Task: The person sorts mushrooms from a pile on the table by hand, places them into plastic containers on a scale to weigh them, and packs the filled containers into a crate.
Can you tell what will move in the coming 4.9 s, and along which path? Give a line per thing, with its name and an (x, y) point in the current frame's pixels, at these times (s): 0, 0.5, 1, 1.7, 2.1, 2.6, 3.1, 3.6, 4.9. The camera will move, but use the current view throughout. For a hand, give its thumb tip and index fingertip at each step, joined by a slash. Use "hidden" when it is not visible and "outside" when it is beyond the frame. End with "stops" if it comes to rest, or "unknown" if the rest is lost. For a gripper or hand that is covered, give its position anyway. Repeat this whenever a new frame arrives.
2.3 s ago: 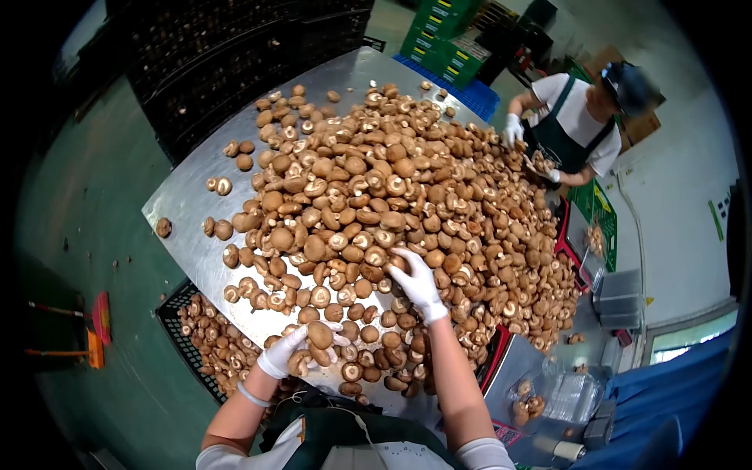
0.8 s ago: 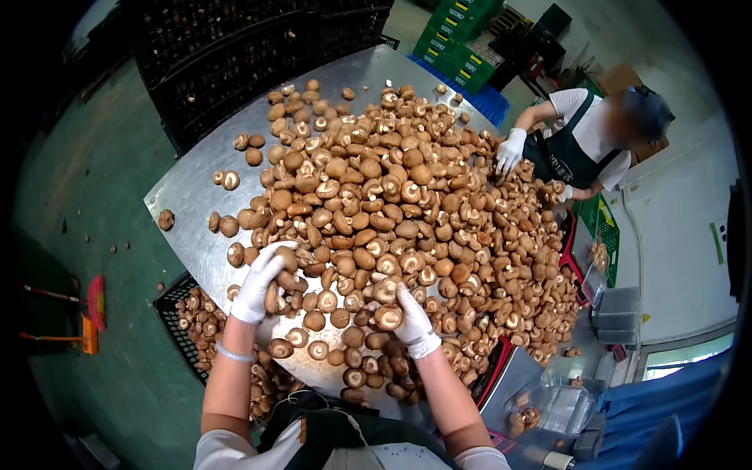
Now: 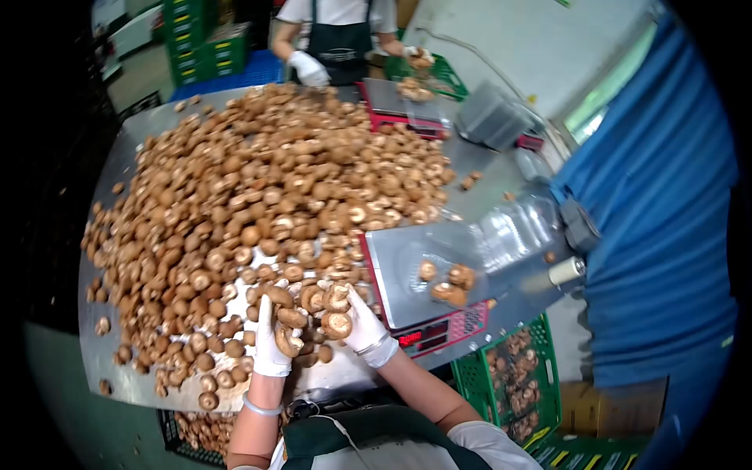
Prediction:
handful of brown mushrooms: (286, 320) (447, 274) (434, 278) (434, 278) hidden hidden hidden hidden hidden
handful of brown mushrooms: (334, 310) (461, 280) (467, 291) (467, 291) hidden hidden hidden hidden hidden
left hand: (261, 294)/(287, 289) (455, 268)/(449, 249) (417, 281)/(417, 260) (409, 294)/(403, 278) (419, 300)/(407, 283) (431, 311)/(428, 292) (332, 339)/(313, 322) (285, 303)/(251, 281) (360, 251)/(374, 242)
right hand: (350, 287)/(324, 285) (459, 289)/(471, 262) (502, 270)/(501, 254) (499, 251)/(492, 238) (509, 261)/(498, 249) (487, 283)/(492, 278) (482, 281)/(479, 268) (493, 272)/(491, 262) (491, 265)/(489, 256)

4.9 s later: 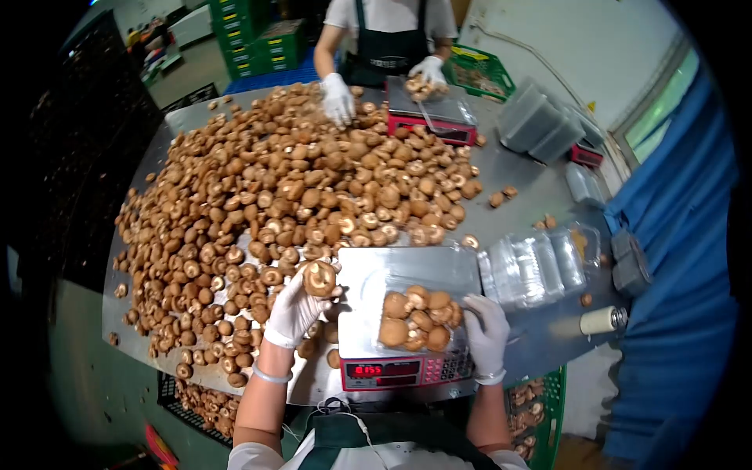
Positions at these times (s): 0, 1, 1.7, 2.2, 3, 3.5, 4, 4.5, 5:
brown shiitake mushroom: (318, 278) (452, 326) (361, 348) (167, 399) hidden hidden hidden hidden hidden
left hand: (298, 272)/(325, 263) (439, 322)/(453, 314) (356, 355)/(366, 334) (169, 399)/(161, 397) (202, 358)/(201, 357) (150, 338)/(149, 331) (196, 331)/(185, 308) (172, 314)/(170, 305) (165, 279)/(154, 264)
right hand: (471, 313)/(469, 302) (470, 356)/(478, 337) (419, 355)/(411, 346) (311, 387)/(302, 381) (216, 385)/(196, 356) (160, 306)/(145, 274) (197, 311)/(181, 295) (208, 327)/(201, 307) (183, 250)/(170, 233)

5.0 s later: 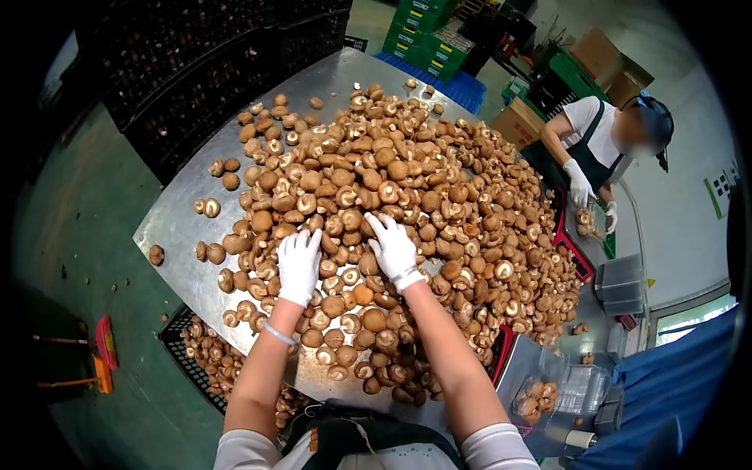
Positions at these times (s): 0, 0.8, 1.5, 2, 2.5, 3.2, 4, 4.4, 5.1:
clear plastic clamshell container: (537, 399) (537, 399) (537, 399) (537, 399) (532, 400) (529, 401) (536, 392) (534, 385) (536, 392)
brown shiitake mushroom: hidden (380, 310) (473, 371) (491, 414) (503, 430) (504, 432) hidden hidden (517, 396)
brown shiitake mushroom: hidden (424, 333) (542, 417) (552, 418) (552, 418) (552, 418) hidden hidden hidden
left hand: (317, 253)/(317, 229) (368, 309)/(379, 289) (472, 370)/(472, 354) (495, 393)/(499, 406) (514, 418)/(510, 416) (511, 422)/(511, 419) (543, 413)/(545, 404) (545, 411)/(546, 404) (515, 373)/(533, 369)
right hand: (371, 242)/(369, 215) (442, 322)/(420, 311) (538, 416)/(556, 405) (578, 382)/(569, 371) (549, 418)/(549, 415) (541, 423)/(535, 427) (551, 420)/(544, 425) (538, 415)/(538, 419) (539, 412)/(555, 400)

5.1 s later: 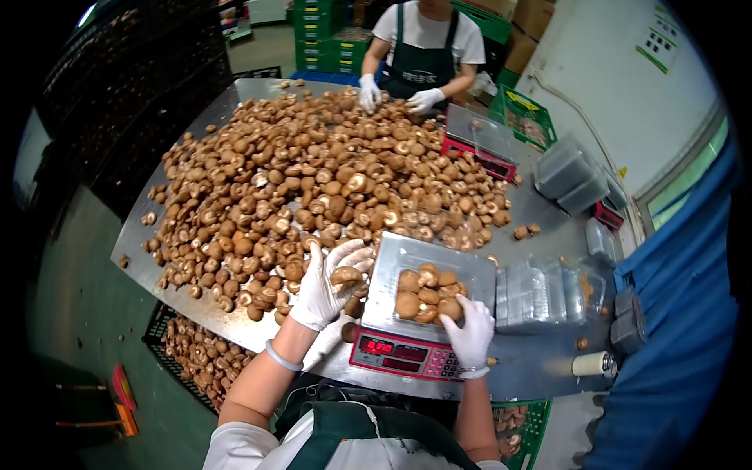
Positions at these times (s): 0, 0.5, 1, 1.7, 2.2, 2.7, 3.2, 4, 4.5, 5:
clear plastic clamshell container: (429, 294) (429, 294) (429, 294) (429, 294) (429, 294) (429, 294) (429, 294) (429, 294) (426, 284) (530, 429)
brown shiitake mushroom: (345, 278) (269, 292) hidden hidden hidden hidden hidden hidden hidden hidden
brown shiitake mushroom: hidden hidden hidden (203, 243) (237, 269) (286, 301) (460, 306) (456, 309) hidden hidden
left hand: (309, 241)/(358, 244) (282, 305)/(256, 265) (234, 303)/(224, 270) (194, 246)/(207, 235) (220, 259)/(245, 254) (267, 293)/(303, 287) (452, 321)/(469, 294) (384, 311)/(384, 298) (389, 308)/(385, 302) (465, 377)/(476, 370)
right hand: (444, 319)/(460, 298) (259, 318)/(252, 289) (264, 285)/(269, 270) (243, 285)/(243, 278) (254, 279)/(253, 266) (321, 306)/(314, 312) (411, 383)/(408, 381) (503, 265)/(493, 253) (463, 313)/(457, 315) (541, 453)/(539, 452)

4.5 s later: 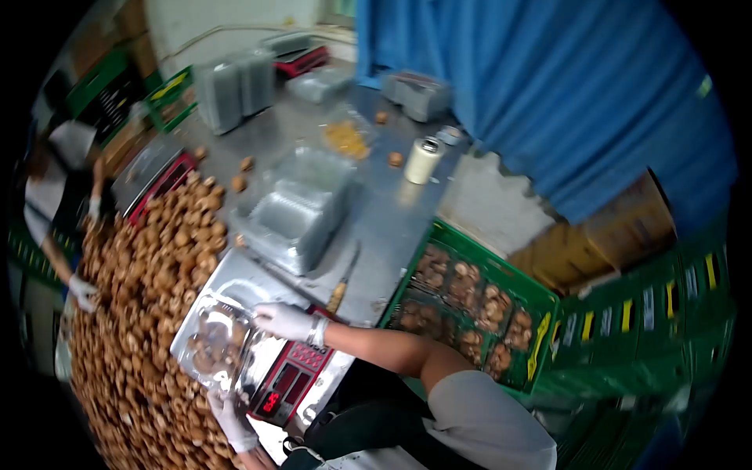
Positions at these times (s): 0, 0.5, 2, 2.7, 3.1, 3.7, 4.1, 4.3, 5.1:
clear plastic clamshell container: (219, 341) (440, 281) hidden hidden hidden hidden hidden hidden hidden
clear plastic clamshell container: hidden hidden (295, 209) (241, 334) (223, 336) stops
left hand: (228, 390)/(222, 390) (315, 359)/(315, 343) (265, 445)/(260, 434) outside outside outside outside outside outside
right hand: (255, 321)/(259, 325) (479, 279)/(477, 281) (314, 220)/(318, 217) (258, 371)/(247, 366) outside outside outside outside outside

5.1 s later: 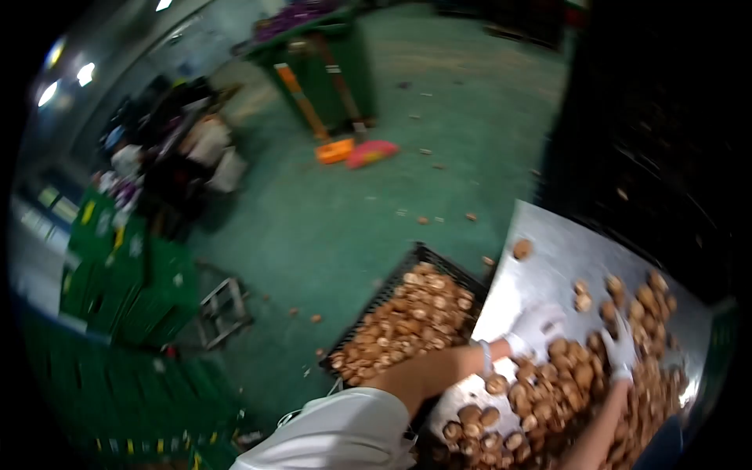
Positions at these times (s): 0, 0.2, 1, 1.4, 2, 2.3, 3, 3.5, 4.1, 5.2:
left hand: (558, 329)/(561, 317) (557, 325)/(558, 317) (568, 401)/(575, 392) outside outside outside outside/(489, 461) (474, 463)/(497, 453) (485, 361)/(499, 336) outside
right hand: (605, 334)/(618, 314) (598, 338)/(606, 327) (576, 395)/(583, 394) outside/(571, 468) outside outside outside outside outside outside

